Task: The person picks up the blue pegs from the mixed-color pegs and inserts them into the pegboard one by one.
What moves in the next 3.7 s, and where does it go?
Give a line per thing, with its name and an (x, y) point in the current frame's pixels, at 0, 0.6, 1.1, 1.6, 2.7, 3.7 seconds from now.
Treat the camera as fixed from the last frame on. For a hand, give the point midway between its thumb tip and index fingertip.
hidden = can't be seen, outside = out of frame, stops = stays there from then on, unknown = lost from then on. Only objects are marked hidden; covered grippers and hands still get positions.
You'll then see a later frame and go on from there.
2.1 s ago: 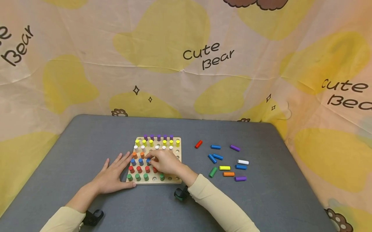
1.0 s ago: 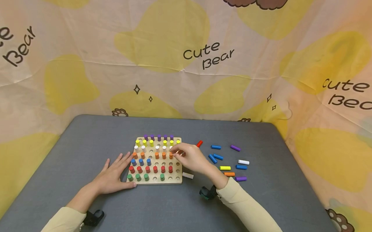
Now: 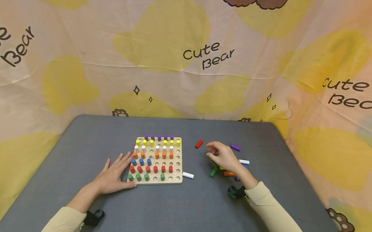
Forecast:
blue peg: hidden (211, 157) (212, 157) (212, 158) (208, 155) (192, 148)
right hand: (204, 151) (210, 157) (209, 158) (210, 159) (204, 155) (188, 148)

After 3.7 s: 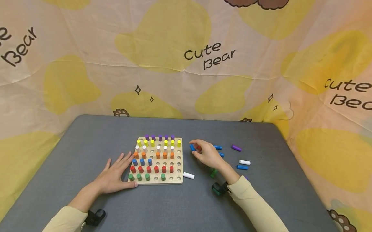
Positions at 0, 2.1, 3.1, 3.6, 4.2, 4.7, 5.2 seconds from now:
blue peg: (193, 148) (159, 157) (157, 161) stops
right hand: (189, 148) (155, 157) (153, 161) (153, 161) (158, 155) (170, 148) (190, 143)

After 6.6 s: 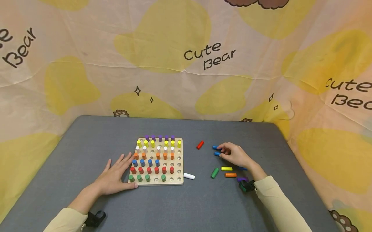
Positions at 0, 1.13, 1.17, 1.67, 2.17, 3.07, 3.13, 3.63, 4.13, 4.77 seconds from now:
blue peg: (218, 154) (218, 154) (218, 153) (215, 152) (205, 150) (185, 152) (184, 152) (175, 155) (168, 159) (165, 161)
right hand: (216, 153) (216, 155) (216, 155) (211, 153) (202, 151) (182, 152) (180, 153) (171, 157) (164, 160) (161, 162)

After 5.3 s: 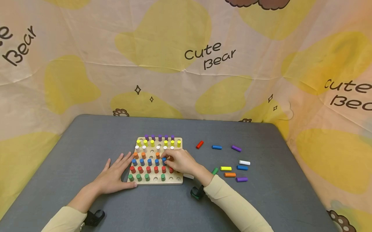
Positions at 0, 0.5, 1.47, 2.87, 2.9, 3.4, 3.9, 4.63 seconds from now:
right hand: (160, 161) (161, 161) (165, 155) (207, 138) (208, 138) (212, 142) (213, 145) (213, 148)

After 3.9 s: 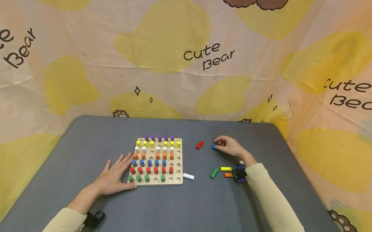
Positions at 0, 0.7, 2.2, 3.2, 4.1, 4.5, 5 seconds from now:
blue peg: (215, 148) (216, 147) (208, 142) (187, 152) (175, 159) (172, 161) (172, 161)
right hand: (213, 146) (213, 148) (205, 143) (183, 153) (171, 161) (170, 162) (169, 163)

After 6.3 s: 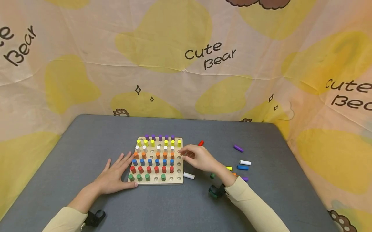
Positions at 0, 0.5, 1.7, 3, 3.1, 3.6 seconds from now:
right hand: (179, 157) (192, 154) (237, 155) (240, 168) stops

